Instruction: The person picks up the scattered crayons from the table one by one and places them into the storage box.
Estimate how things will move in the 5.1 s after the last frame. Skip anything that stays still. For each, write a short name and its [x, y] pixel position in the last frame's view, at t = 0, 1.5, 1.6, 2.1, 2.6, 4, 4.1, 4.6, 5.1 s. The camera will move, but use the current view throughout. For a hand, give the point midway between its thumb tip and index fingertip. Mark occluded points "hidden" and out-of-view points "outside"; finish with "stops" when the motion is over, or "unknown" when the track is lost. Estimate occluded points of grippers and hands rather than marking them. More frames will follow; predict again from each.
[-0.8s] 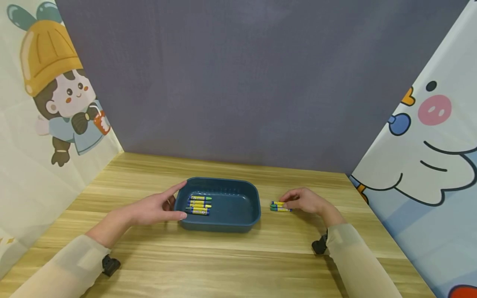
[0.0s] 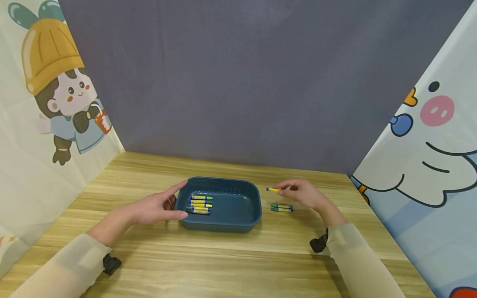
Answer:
yellow crayon: [277, 190] [199, 209] [199, 210] [199, 215] stops
right hand: [279, 191] [198, 210] [199, 212] [199, 217] [199, 217] [285, 198] [286, 200] stops

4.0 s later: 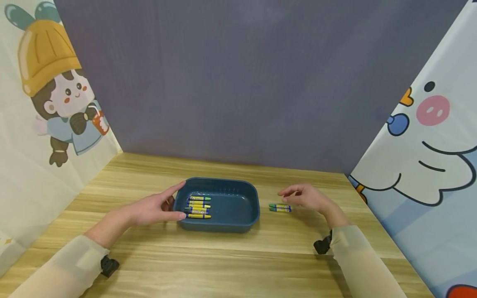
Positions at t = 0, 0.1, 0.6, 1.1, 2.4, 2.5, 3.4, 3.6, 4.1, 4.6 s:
green crayon with yellow wrapper: [279, 206] [279, 206] [280, 205] [282, 203] [259, 182] [251, 182] [221, 196] [221, 199] stops
right hand: [284, 198] [285, 200] [283, 204] [285, 203] [260, 183] [253, 184] [222, 197] [224, 201] stops

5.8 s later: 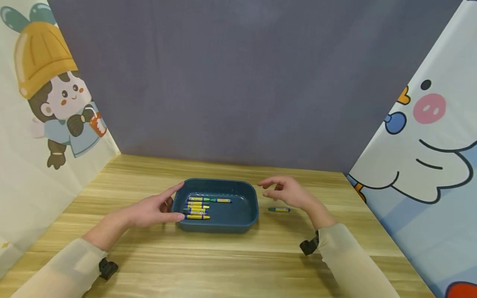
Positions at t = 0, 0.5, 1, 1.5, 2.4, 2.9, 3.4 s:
teal crayon with yellow wrapper: [279, 209] [279, 209] [279, 210] [277, 198] [228, 191] [220, 196] [220, 204]
right hand: [263, 190] [283, 207] [282, 212] [279, 200] [231, 193] [222, 198] [221, 205]

